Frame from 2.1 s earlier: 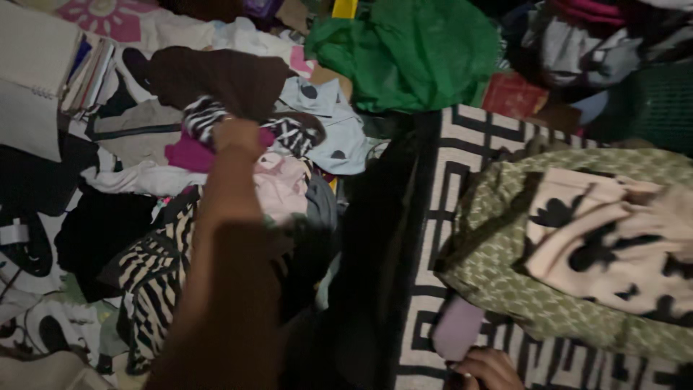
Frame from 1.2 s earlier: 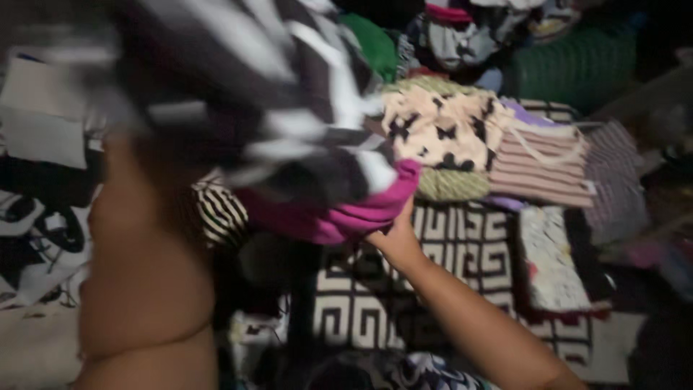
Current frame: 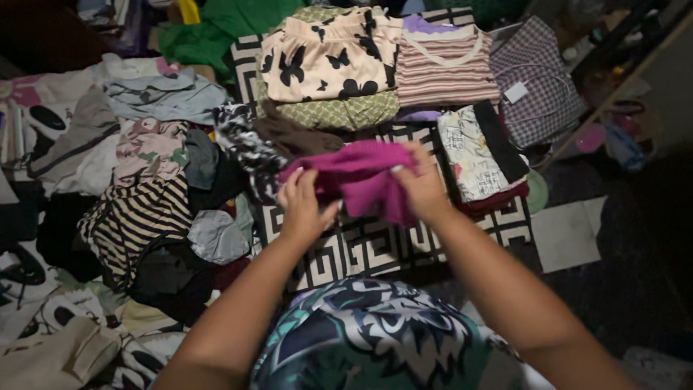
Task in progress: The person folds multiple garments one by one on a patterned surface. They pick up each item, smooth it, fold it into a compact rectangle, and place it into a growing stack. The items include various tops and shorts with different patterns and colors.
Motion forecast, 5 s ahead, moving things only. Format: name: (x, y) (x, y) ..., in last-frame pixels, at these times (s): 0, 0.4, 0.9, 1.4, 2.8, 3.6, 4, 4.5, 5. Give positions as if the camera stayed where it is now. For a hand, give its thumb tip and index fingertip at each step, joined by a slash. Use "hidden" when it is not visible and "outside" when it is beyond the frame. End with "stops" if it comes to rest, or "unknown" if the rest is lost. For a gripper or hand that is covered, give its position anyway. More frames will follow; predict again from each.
magenta underwear: (357, 177) (413, 208) (377, 202) (369, 198) (413, 199) (418, 151) (417, 144) (387, 178) (398, 168)
left hand: (339, 207)/(319, 170) (374, 219)/(383, 195) (338, 198)/(338, 185) (353, 243)/(350, 225) (384, 177)/(389, 151) (321, 117)/(333, 95) (297, 108)/(322, 93) (297, 137)/(316, 123) (283, 132)/(300, 118)
right hand: (393, 168)/(392, 151) (444, 168)/(426, 160) (427, 215)/(427, 203) (407, 224)/(406, 219) (377, 238)/(380, 218) (521, 174)/(528, 155) (541, 174)/(544, 164) (481, 190)/(473, 175) (531, 168)/(531, 157)

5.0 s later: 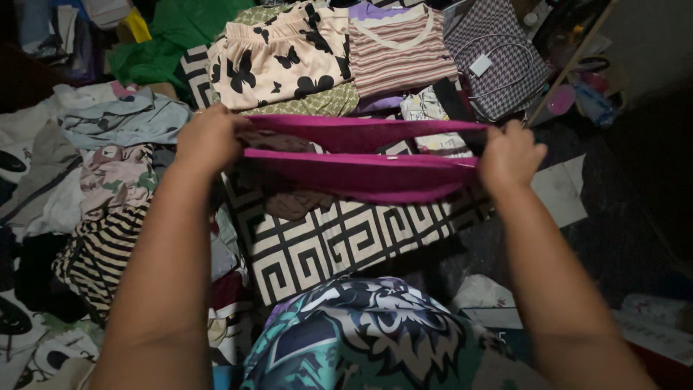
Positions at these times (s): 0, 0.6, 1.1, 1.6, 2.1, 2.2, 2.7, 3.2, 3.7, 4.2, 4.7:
magenta underwear: (360, 165) (361, 167) (362, 163) (362, 136) (368, 139) (370, 136) (368, 170) (364, 201) (368, 177) (399, 158) (473, 100)
left hand: (238, 145)/(253, 128) (236, 143)/(255, 136) (244, 150)/(237, 133) (238, 99)/(242, 81) (379, 138)/(379, 113) (371, 122)/(373, 108) (370, 210)/(383, 202) (357, 218)/(363, 208) (356, 157)/(349, 145) (392, 138)/(386, 137) (439, 86)/(427, 73)
right hand: (490, 145)/(488, 135) (470, 174)/(472, 156) (489, 158)/(483, 146) (487, 110)/(467, 116) (397, 117)/(391, 106) (397, 126)/(400, 86) (382, 193)/(391, 166) (392, 231)/(394, 219) (385, 186)/(395, 174) (401, 195)/(405, 190) (472, 138)/(488, 122)

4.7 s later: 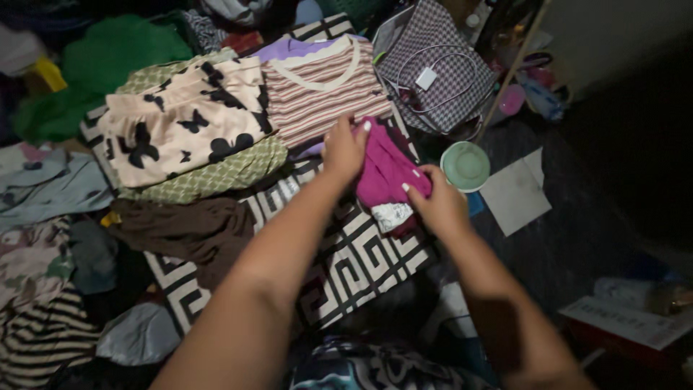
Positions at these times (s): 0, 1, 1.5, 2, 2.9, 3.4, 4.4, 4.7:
magenta underwear: (387, 168) (334, 209) stops
brown top: (189, 233) (189, 233) (206, 246) (247, 223) (243, 237) (216, 216) (239, 274) (258, 277)
left hand: (369, 128)/(356, 114) (335, 230)/(335, 200) (159, 229)/(156, 222) (163, 231)/(179, 211) (203, 223)/(187, 188) (52, 240)/outside outside (237, 389)/(239, 376)
right hand: (407, 187)/(423, 166) (388, 200)/(396, 168) (265, 266)/(258, 247) (297, 211)/(292, 199) (222, 289)/(233, 254) (328, 216)/(303, 182) (383, 268)/(371, 251) (358, 276)/(355, 265)

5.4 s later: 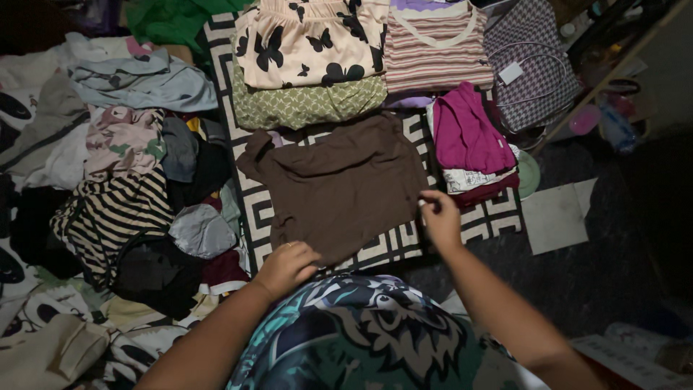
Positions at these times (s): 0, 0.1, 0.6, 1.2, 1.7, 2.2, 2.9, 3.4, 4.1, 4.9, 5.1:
brown top: (338, 187) (338, 189) (346, 186) (354, 182) (378, 143) (368, 158) (386, 161) (388, 133) (356, 81) (342, 204) (342, 193)
left hand: (314, 271)/(317, 257) (313, 271)/(317, 258) (301, 259)/(305, 247) (300, 257)/(300, 233) (213, 163)/(197, 149) (315, 151)/(314, 139) (336, 190)/(319, 190) (267, 107)/(267, 102) (196, 75)/(184, 28) (295, 277)/(305, 267) (281, 227)/(285, 215)
right hand: (423, 204)/(425, 194) (413, 206)/(419, 194) (437, 233)/(435, 218) (464, 191)/(462, 176) (537, 125)/(539, 105) (447, 133)/(435, 118) (468, 144)/(458, 130) (533, 109)/(531, 101) outside (461, 238)/(447, 226) (440, 176)/(436, 171)

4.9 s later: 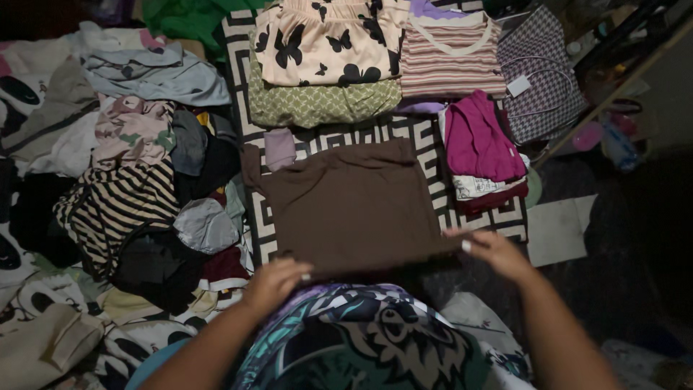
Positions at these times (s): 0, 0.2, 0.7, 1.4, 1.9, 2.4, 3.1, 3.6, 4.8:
brown top: (349, 206) (349, 194) (335, 183) (333, 172) (330, 174) (333, 176) (343, 189) (314, 186) (389, 193)
left hand: (298, 276)/(308, 267) (286, 226)/(291, 214) (282, 180)/(269, 168) (249, 167)/(243, 153) (244, 164)/(240, 159) (290, 217)/(269, 217) (350, 224)/(343, 199) (274, 183)/(306, 182) (368, 234)/(384, 207)
right hand: (465, 247)/(452, 234) (448, 185)/(443, 179) (407, 140)/(409, 136) (405, 139)/(411, 131) (407, 154)/(414, 155) (402, 182)/(428, 170) (418, 199)/(428, 170) (339, 207)/(334, 181) (425, 198)/(419, 181)

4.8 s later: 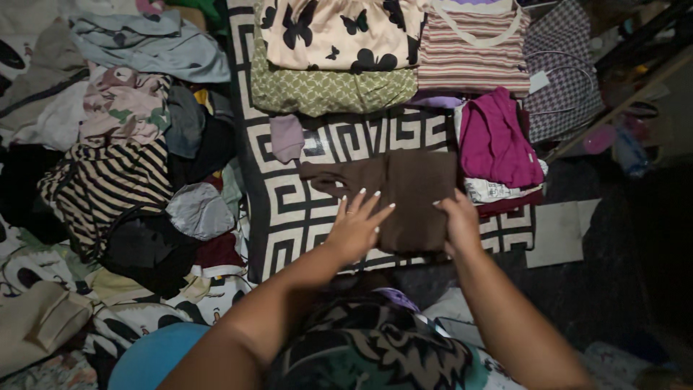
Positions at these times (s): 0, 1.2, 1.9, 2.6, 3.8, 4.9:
brown top: (401, 198) (333, 198) (497, 45) (484, 26) (476, 64) (476, 64)
pale pink floral garment: (126, 105) (126, 105) (126, 105) (126, 105) (146, 103) (194, 119)
left hand: (372, 234)/(390, 207) (320, 178)/(314, 169) (452, 54)/(454, 44) (485, 55)/(483, 9) (132, 113)/(116, 103) (154, 41)/(149, 37)
right hand: (437, 202)/(431, 182) (351, 202)/(367, 176) (525, 82)/(545, 44) (485, 34)/(498, 0) (276, 145)/(263, 142) (200, 139)/(193, 121)

